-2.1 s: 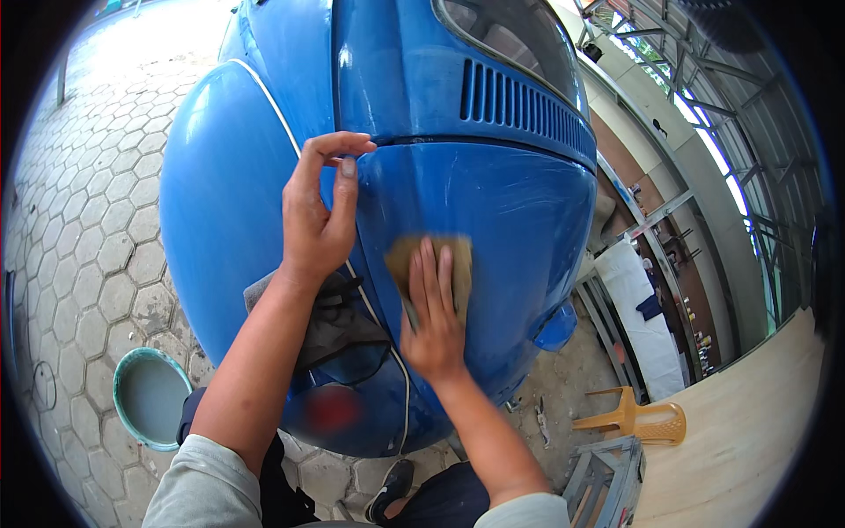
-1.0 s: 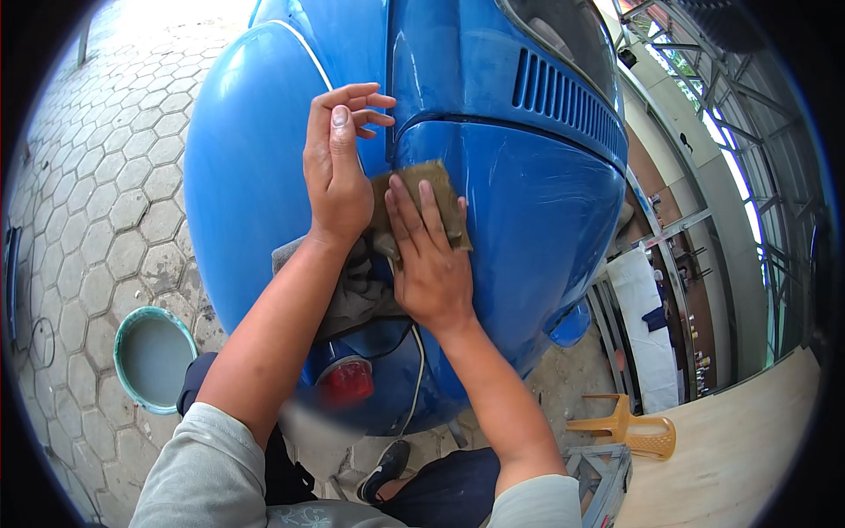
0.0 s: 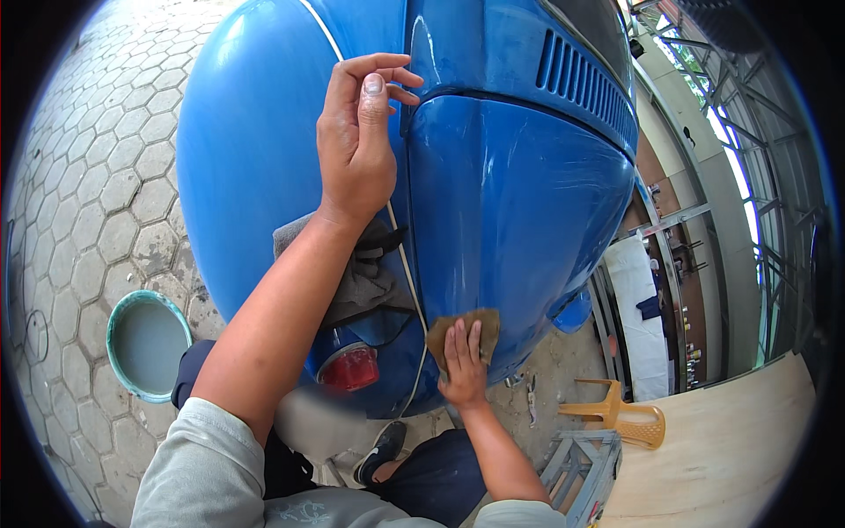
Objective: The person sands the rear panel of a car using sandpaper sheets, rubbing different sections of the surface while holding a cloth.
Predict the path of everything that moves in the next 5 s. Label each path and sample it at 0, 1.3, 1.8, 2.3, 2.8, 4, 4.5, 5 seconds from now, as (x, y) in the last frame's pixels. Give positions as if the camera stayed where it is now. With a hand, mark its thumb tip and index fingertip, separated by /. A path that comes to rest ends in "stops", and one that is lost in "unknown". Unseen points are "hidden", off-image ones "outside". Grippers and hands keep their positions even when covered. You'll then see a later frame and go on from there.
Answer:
folded olive-gray sandpaper sheet: (463, 339) (435, 335) (440, 305) (462, 204) (459, 328) (559, 165) (533, 148) (621, 170)
left hand: (369, 80)/(399, 61) (376, 73)/(400, 61) (370, 69)/(396, 59) (365, 75)/(396, 59) (371, 82)/(399, 68) (368, 91)/(389, 76) (419, 123)/(442, 102) (414, 127)/(443, 102)
right hand: (445, 358)/(446, 316) (433, 360)/(419, 323) (428, 334)/(415, 302) (451, 252)/(440, 192) (441, 347)/(450, 304) (528, 179)/(548, 136) (500, 177)/(533, 130) (606, 167)/(615, 163)

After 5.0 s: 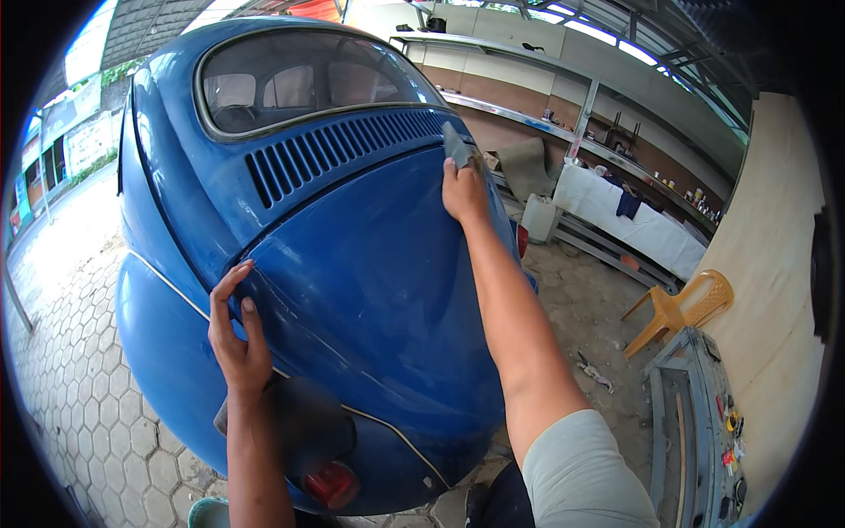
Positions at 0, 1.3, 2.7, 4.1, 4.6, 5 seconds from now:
folded olive-gray sandpaper sheet: (461, 148) (411, 228) (440, 403) (445, 276) (480, 258) (460, 385)
left hand: (243, 299)/(245, 268) (233, 296)/(233, 269) (215, 294)/(215, 270) (206, 295)/(204, 269) stops
right hand: (444, 161)/(454, 147) (394, 270)/(396, 228) (443, 427)/(417, 399) (431, 302)/(440, 265) (463, 277)/(472, 250) (444, 395)/(456, 364)

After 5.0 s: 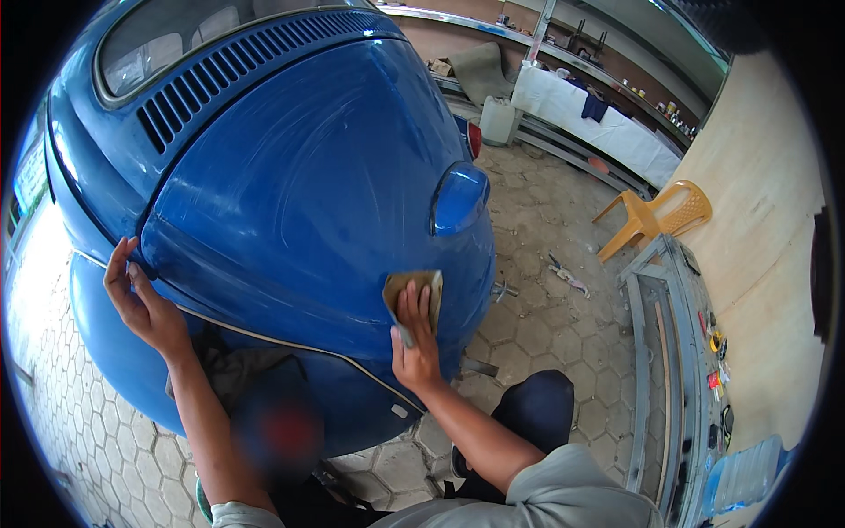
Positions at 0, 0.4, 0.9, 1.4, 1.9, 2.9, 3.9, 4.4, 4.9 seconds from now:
folded olive-gray sandpaper sheet: (412, 302) (405, 165) (450, 283) (461, 249) (465, 240) (450, 254) (477, 232) (473, 239) (455, 260)
right hand: (396, 316)/(404, 279) (386, 188)/(399, 155) (433, 299)/(445, 274) (457, 259)/(473, 236) (457, 243)/(469, 221) (424, 252)/(441, 231) (463, 223)/(469, 212) (453, 231)/(462, 215) (435, 259)/(447, 238)

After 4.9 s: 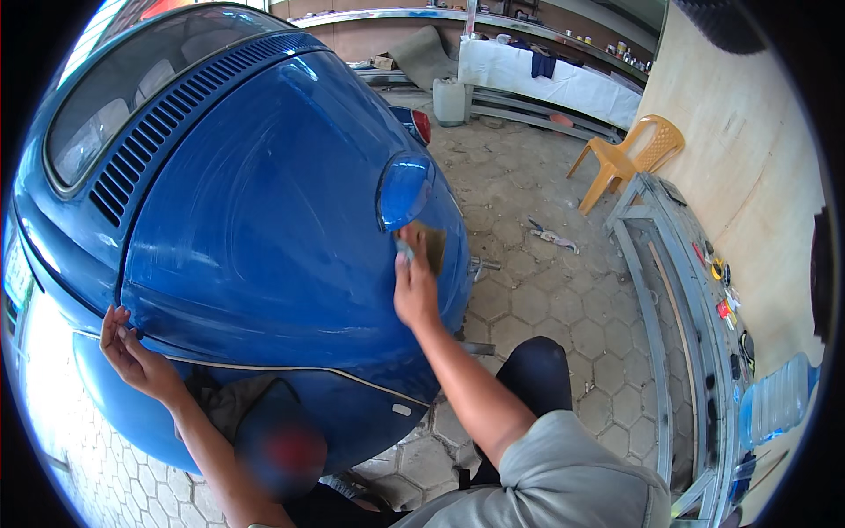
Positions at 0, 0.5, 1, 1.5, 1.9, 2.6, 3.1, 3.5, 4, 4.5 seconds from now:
folded olive-gray sandpaper sheet: (421, 248) (405, 283) (420, 255) (437, 231) (434, 252) (446, 228) (449, 271) (453, 254) (462, 225) (440, 279)
right hand: (400, 252)/(409, 228) (383, 298)/(386, 262) (401, 263)/(407, 239) (423, 234)/(427, 222) (420, 253)/(426, 229) (436, 234)/(441, 217) (429, 268)/(438, 246) (442, 253)/(449, 240) (453, 227)/(456, 227) (428, 291)/(440, 267)

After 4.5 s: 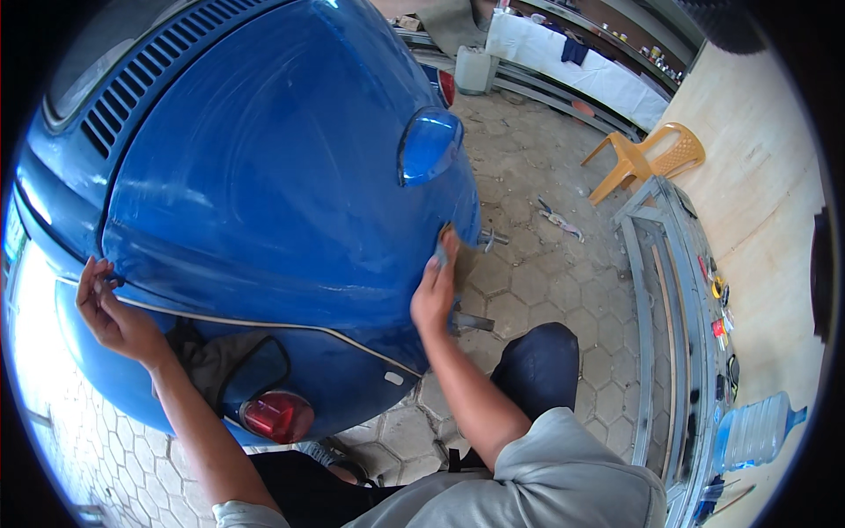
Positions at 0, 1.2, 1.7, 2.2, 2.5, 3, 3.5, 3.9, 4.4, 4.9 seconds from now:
folded olive-gray sandpaper sheet: (446, 246) (409, 284) (196, 256) (390, 318) (312, 302) (385, 297) (243, 261) (331, 262) (175, 166) (288, 93)
left hand: (94, 284)/(88, 262) (95, 284)/(88, 261) (91, 287)/(84, 266) (94, 284)/(87, 260) (95, 282)/(88, 258) (91, 283)/(85, 260) (97, 288)/(91, 265) (103, 275)/(98, 254) stops
right hand: (433, 257)/(448, 233) (405, 318)/(371, 303) (228, 298)/(178, 279) (406, 326)/(368, 327) (334, 319)/(293, 319) (400, 317)/(363, 314) (276, 298)/(228, 278) (340, 302)/(297, 279) (187, 217)/(144, 195) (319, 78)/(314, 78)

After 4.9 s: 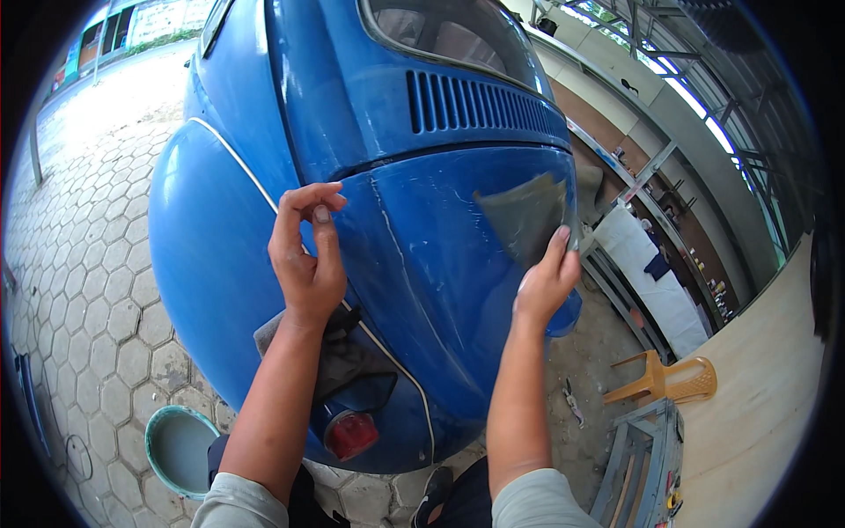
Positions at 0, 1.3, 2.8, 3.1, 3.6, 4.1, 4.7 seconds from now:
folded olive-gray sandpaper sheet: (526, 219) (489, 371) (463, 402) (462, 381) (411, 347) (153, 427) (178, 439)
left hand: (320, 208)/(335, 189) (466, 407)/(478, 395) (433, 362)/(440, 373) (448, 370)/(450, 362) (411, 365)/(409, 330) (148, 427)/(145, 421) (172, 434)/(168, 425)
right hand: (555, 232)/(545, 224) (489, 391)/(494, 384) (474, 453)/(455, 431) (479, 425)/(489, 390) (493, 382)/(494, 367) (590, 391)/(587, 379) (546, 383)/(544, 375)

